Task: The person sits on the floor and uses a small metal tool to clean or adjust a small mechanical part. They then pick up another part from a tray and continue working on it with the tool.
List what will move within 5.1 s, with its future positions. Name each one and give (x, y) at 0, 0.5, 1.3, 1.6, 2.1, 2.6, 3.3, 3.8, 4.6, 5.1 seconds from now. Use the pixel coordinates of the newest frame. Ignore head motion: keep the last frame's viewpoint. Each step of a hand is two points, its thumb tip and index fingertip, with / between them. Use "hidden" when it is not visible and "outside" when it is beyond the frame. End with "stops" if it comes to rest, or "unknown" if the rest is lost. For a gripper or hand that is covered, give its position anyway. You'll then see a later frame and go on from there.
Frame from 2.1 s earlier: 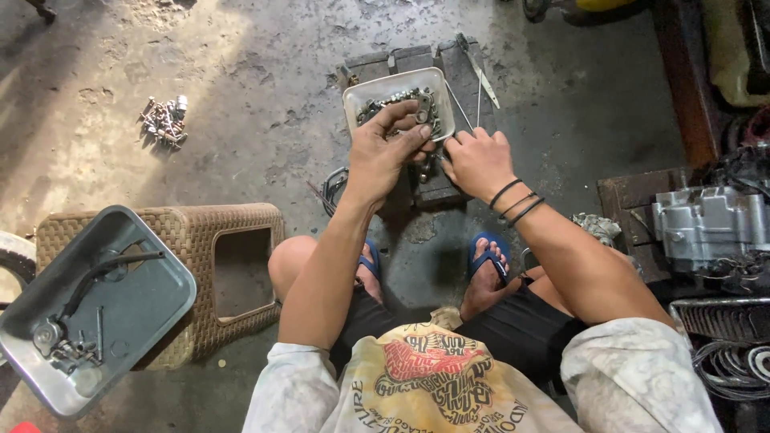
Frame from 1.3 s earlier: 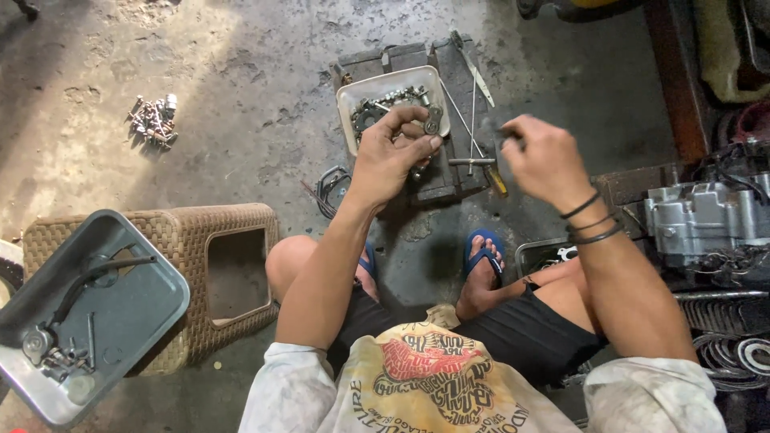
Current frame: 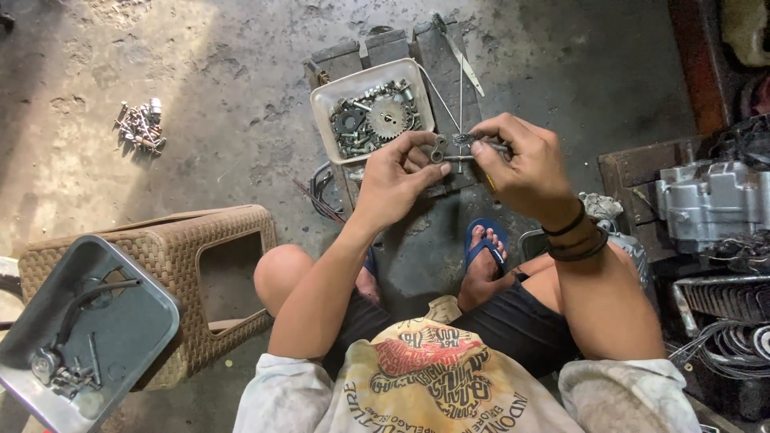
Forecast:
small metal rocker arm: (438, 149) (432, 151) (436, 155) (435, 154) (432, 155) (429, 153) (428, 153) (426, 152) (375, 140) (354, 179)
short slim metal tool: (484, 143) (472, 149) (482, 146) (488, 153) (493, 150) (464, 146) (465, 148) (472, 146) (475, 89) (436, 107)
left hand: (446, 170)/(436, 142) (439, 173)/(432, 147) (442, 178)/(436, 152) (443, 179)/(438, 153) (440, 179)/(437, 152) (435, 177)/(429, 149) (435, 178)/(429, 149) (436, 180)/(432, 150) (387, 153)/(378, 127) (352, 190)/(347, 169)
right hand: (477, 139)/(471, 136) (466, 141)/(463, 144) (466, 144)/(470, 152) (466, 147)/(471, 150) (470, 147)/(476, 149) (453, 141)/(464, 149) (457, 144)/(462, 147) (457, 139)/(466, 143) (466, 85)/(470, 81) (422, 111)/(440, 91)

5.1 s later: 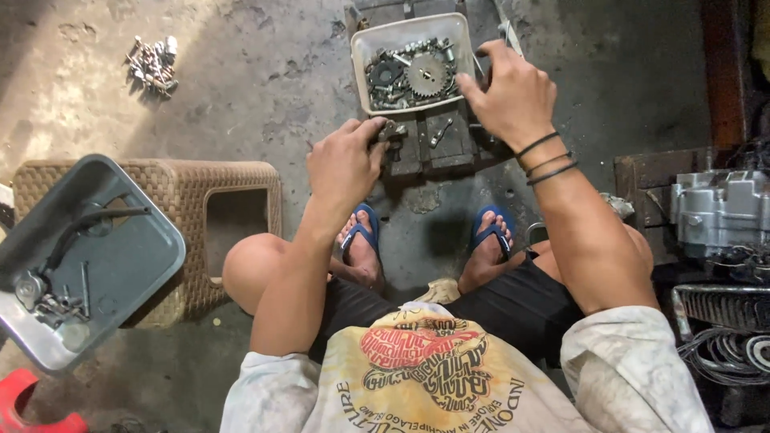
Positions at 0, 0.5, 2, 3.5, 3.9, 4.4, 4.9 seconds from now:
small metal rocker arm: (389, 130) (387, 110) (381, 11) (431, 13) (432, 15) (437, 16) (436, 22)
white plastic tub of bolts and gears: (413, 64) (415, 51) outside outside stops
left hand: (386, 141)/(382, 119) (388, 123)/(384, 101) (386, 12)/outside (434, 24)/(427, 0) (434, 30)/(427, 8) (435, 33)/(426, 12) (435, 38)/(426, 15)
right hand: (466, 70)/(487, 51) (479, 64)/(468, 53) (461, 15)/(453, 12) (451, 20)/(456, 4) (451, 22)/(458, 3) (459, 20)/(459, 4) (463, 17)/(462, 8)

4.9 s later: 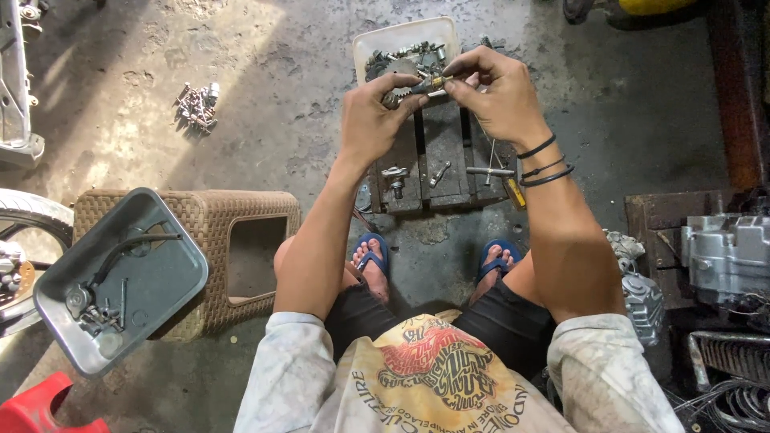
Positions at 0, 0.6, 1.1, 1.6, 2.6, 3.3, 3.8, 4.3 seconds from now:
small metal rocker arm: (427, 85) (426, 84) (342, 76) (363, 82) (445, 148) (397, 139) (375, 190) (391, 183)
white plastic tub of bolts and gears: (407, 57) (407, 57) (402, 64) (402, 63) (409, 79) stops
T-handle wrench: (492, 152) (492, 152) (492, 152) (492, 152) (492, 156) (498, 174) (605, 220) hidden
left hand: (427, 99)/(419, 80) (423, 99)/(416, 84) (349, 76)/(352, 77) (374, 87)/(370, 75) (449, 152)/(440, 150) (401, 150)/(393, 138) (368, 187)/(376, 187) (404, 182)/(387, 183)
right hand: (450, 82)/(449, 74) (450, 79)/(448, 70) (438, 38)/(440, 41) (427, 28)/(430, 31) (489, 127)/(508, 123) (504, 108)/(498, 99) (564, 135)/(531, 147) unknown

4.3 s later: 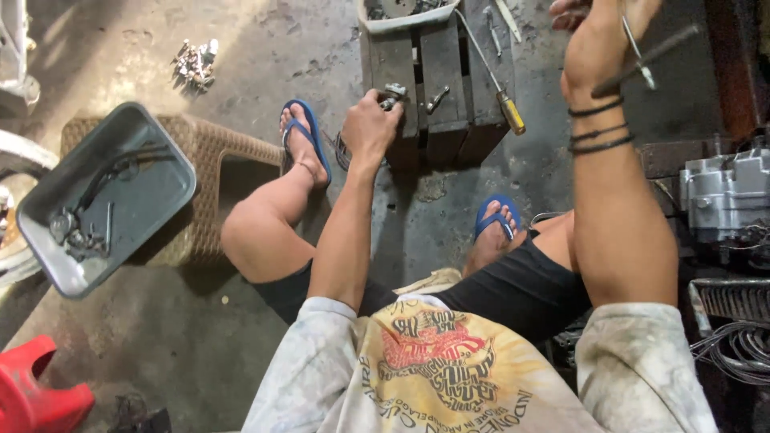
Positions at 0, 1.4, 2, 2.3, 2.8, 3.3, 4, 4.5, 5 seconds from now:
T-handle wrench: hidden (445, 88) (431, 96) (433, 106) (430, 102) (437, 106) (443, 108) (440, 113) (435, 117)

